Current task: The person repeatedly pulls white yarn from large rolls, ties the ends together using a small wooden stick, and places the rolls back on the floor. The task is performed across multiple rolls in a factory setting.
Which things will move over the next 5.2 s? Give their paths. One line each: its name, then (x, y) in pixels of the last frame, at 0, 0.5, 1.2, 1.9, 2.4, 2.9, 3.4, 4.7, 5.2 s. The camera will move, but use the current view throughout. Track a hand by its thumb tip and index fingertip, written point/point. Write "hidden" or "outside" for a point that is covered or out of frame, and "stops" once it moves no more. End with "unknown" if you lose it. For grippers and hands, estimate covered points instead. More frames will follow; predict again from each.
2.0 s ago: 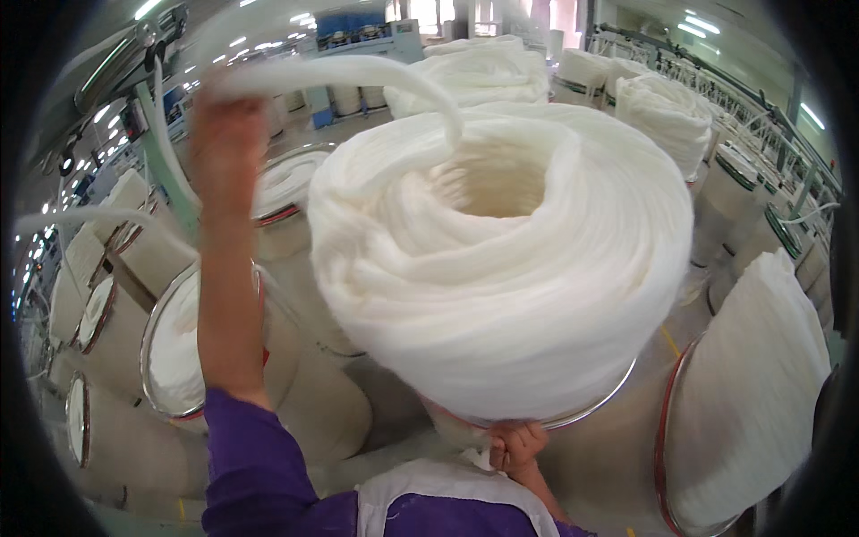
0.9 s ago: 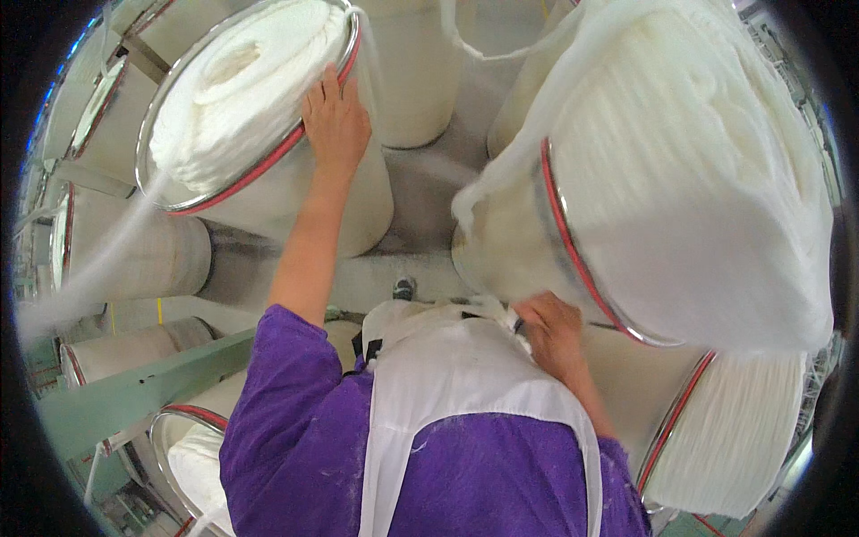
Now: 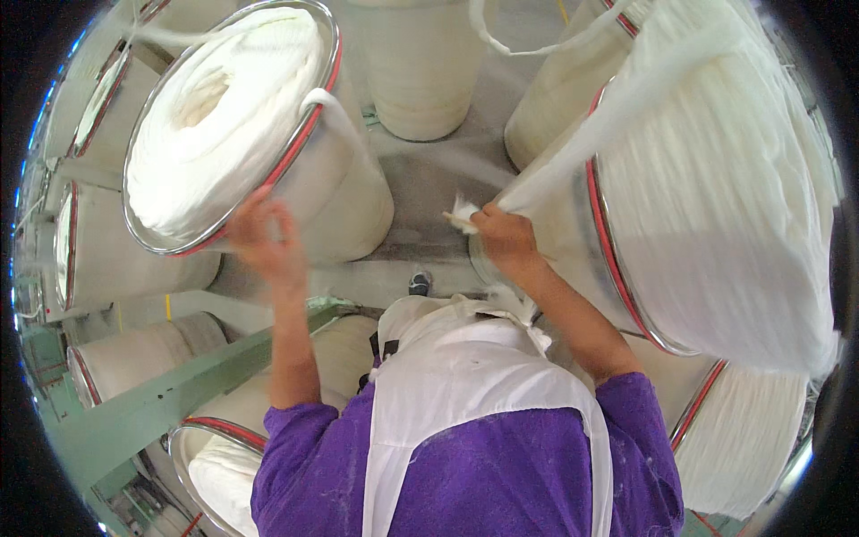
small wooden stick: (458, 220) (530, 293) hidden hidden (459, 196) hidden hidden (467, 180) (509, 247)
long white yarn strand: (550, 175) (564, 153) (521, 145) (565, 143) (565, 143) (565, 143) (565, 143) (571, 172) (574, 213)
short white yarn tail: (342, 124) (342, 124) (342, 124) (365, 164) (366, 188) (394, 189) (391, 190) (371, 203) (375, 181)
left hand: (288, 200)/(277, 200) (544, 196)/(556, 217) (494, 212)/(508, 222) (409, 211)/(420, 211) (424, 251)/(442, 253) (440, 246)/(456, 234) (402, 196)/(432, 217) (418, 250)/(435, 254) (448, 237)/(455, 225)
right hand: (484, 230)/(476, 223) (510, 296)/(523, 266) (526, 324)/(530, 332) (536, 324)/(538, 316) (465, 226)/(482, 217) (473, 294)/(483, 294) (501, 304)/(516, 304) (475, 208)/(484, 212) (464, 252)/(472, 230)

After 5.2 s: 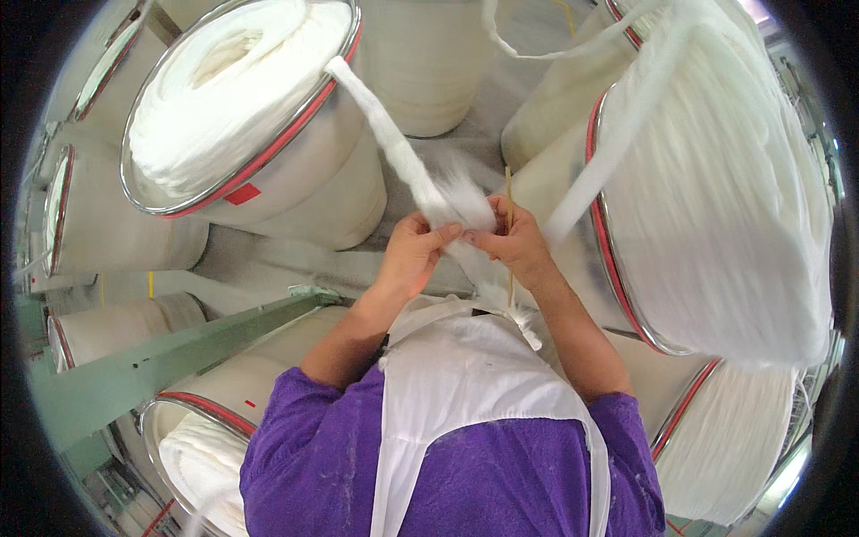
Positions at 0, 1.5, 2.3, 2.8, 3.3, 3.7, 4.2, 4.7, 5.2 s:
small wooden stick: (510, 231) (430, 60) (407, 90) (421, 89) (425, 78) (423, 43) (623, 307) (669, 446) (667, 424)
can heaped with white yarn: (698, 423) (698, 423) (698, 423) (698, 423) (698, 423) (698, 423) (698, 423) (698, 423) (703, 470)
long white yarn strand: (584, 188) (617, 137) (620, 102) (602, 109) (577, 113) (572, 84) (569, 80) (489, 155) (523, 183)
short white yarn tail: (392, 141) (428, 115) (420, 90) (401, 86) (391, 79) (386, 52) (357, 123) (342, 168) (332, 141)
left hand: (449, 216)/(456, 207) (505, 218)/(501, 188) (493, 206)/(503, 195) (478, 197)/(495, 185) (463, 167)/(481, 168) (454, 145)/(471, 150) (392, 162)/(410, 179) (378, 218)/(400, 208) (553, 413)/(558, 405)
right hand: (465, 232)/(474, 212) (410, 87)/(415, 119) (449, 152)/(433, 123) (427, 145)/(424, 124) (417, 106)/(418, 102) (406, 84)/(423, 87) (389, 24)/(389, 32) (671, 436)/(669, 428) (659, 438)/(673, 426)

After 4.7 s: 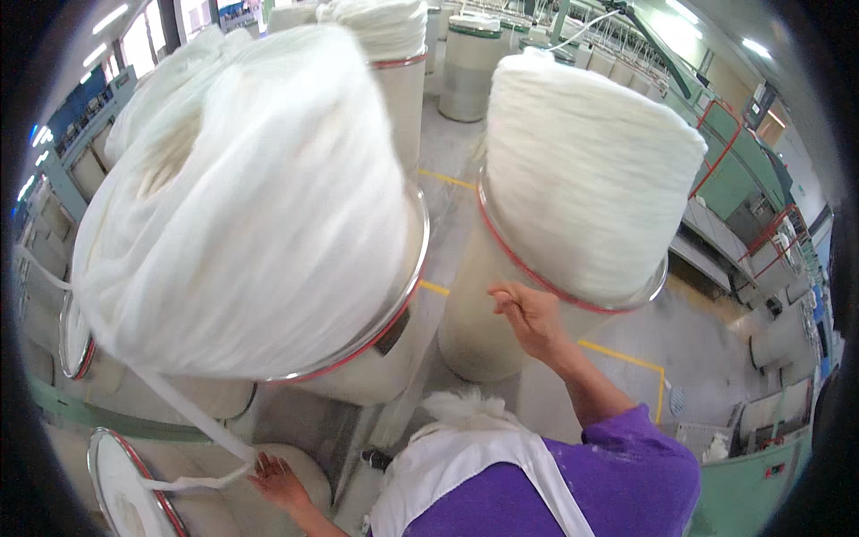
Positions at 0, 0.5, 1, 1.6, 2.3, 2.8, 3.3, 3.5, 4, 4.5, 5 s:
small wooden stick: (507, 301) (504, 282) (579, 379) (691, 378) (707, 358) (685, 443) (641, 530) (655, 535) outside outside outside
can heaped with white yarn: (564, 222) (599, 213) (618, 255) (651, 367) (663, 414) (648, 404) stops
short white yarn tail: (201, 482) (182, 478) stops
left hand: (250, 475)/(253, 456) (452, 407)/(449, 398) (552, 449)/(542, 443) (651, 451)/(631, 470) (682, 489)/(666, 491) outside unknown
right hand: (490, 302)/(486, 298) (522, 290)/(520, 266) (593, 377)/(583, 350) (691, 378)/(691, 373) (707, 358)/(695, 358) (673, 469)/(663, 473) outside outside outside outside outside

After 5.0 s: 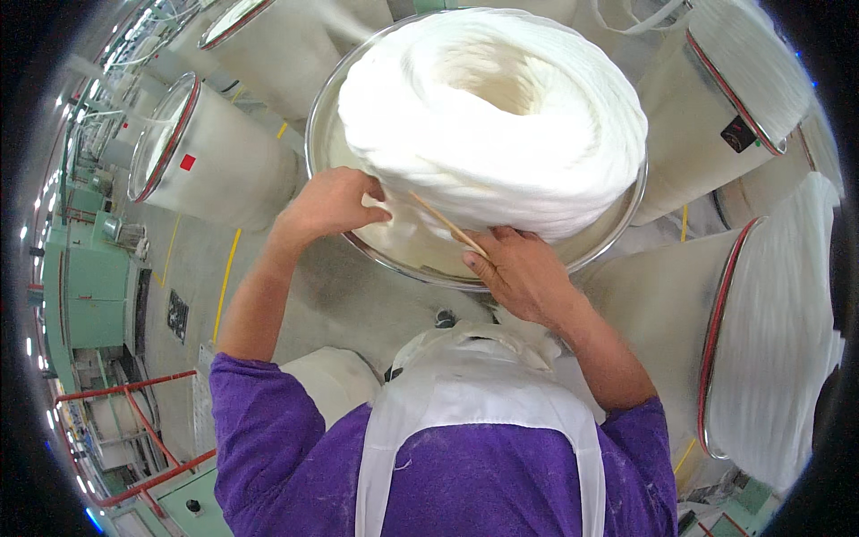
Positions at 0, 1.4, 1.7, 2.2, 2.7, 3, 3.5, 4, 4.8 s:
small wooden stick: (450, 226) (578, 323) (654, 439) hidden (665, 446) (508, 448) (632, 439) (719, 510) (608, 371)
short coil of white yarn: (493, 118) (519, 130) stops
short white yarn tail: (378, 204) (467, 324) (464, 330) (440, 364) (459, 326) (459, 326) (459, 326) (459, 326) (472, 291)
long white yarn strand: hidden hidden hidden hidden hidden (687, 388) (699, 405) (641, 410) (675, 404)
left hand: (390, 222)/(379, 201) (448, 302)/(475, 306) (468, 327)/(475, 314) (432, 333)/(457, 318) (446, 388)/(459, 376) (517, 405)/(538, 379) (546, 418)/(570, 414) (525, 357)/(539, 349) (485, 317)/(480, 305)
right hand: (471, 257)/(469, 234) (575, 336)/(573, 313) (647, 454)/(648, 434) unknown

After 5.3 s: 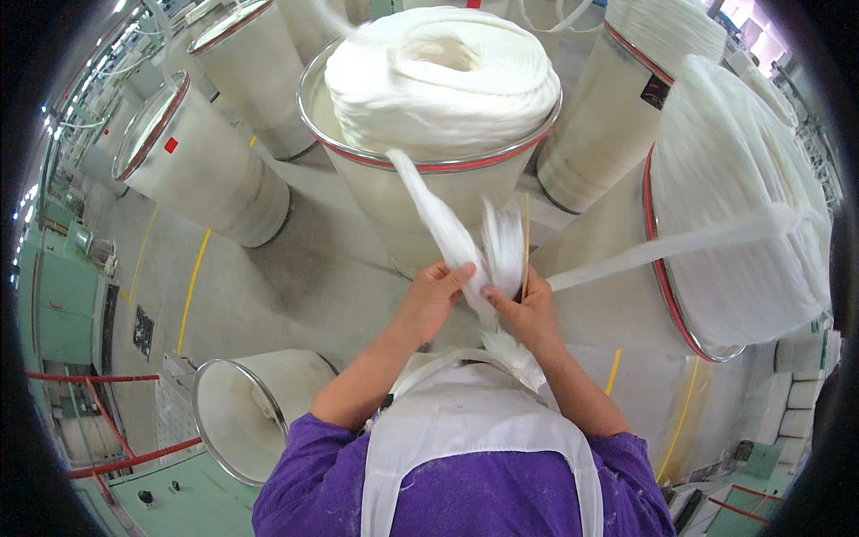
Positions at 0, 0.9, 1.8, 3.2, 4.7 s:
small wooden stick: (526, 255) (508, 259) (548, 316) (519, 236) (540, 275)
short white yarn tail: (440, 226) (436, 214) (441, 196) (407, 180) (402, 183)
left hand: (466, 264)/(476, 262) (471, 255)/(486, 232) (468, 235)/(490, 216) (446, 211)/(446, 191) (438, 177)/(450, 166)
right hand: (485, 291)/(495, 267) (487, 298)/(489, 300) (507, 294)/(505, 278) (556, 257)/(568, 254) (542, 288)/(554, 280)

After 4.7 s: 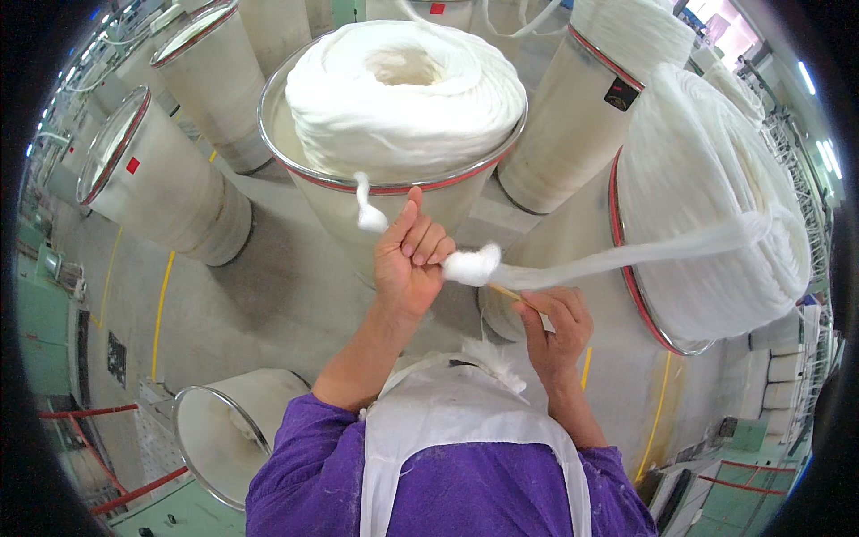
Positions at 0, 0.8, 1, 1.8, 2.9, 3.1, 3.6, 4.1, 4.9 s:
small wooden stick: (511, 295) hidden hidden (631, 459) hidden hidden hidden hidden hidden
long white yarn strand: (604, 260) (598, 258) (594, 268) (503, 185) hidden hidden hidden hidden hidden
left hand: (406, 202)/(417, 191) (398, 205)/(420, 208) (376, 210)/(394, 213) (470, 298)/(460, 287) (681, 372)/(679, 370) (690, 376)/(687, 376) (715, 363)/(712, 362) (735, 359)/(732, 359) (746, 346)/(744, 345)
right hand: (514, 307)/(526, 299) (501, 335)/(507, 308) (465, 353)/(475, 330) (626, 455)/(623, 448) (580, 486)/(574, 487) (631, 471)/(627, 471) (722, 421)/(718, 422) (698, 428)/(695, 430) (745, 401)/(743, 402)

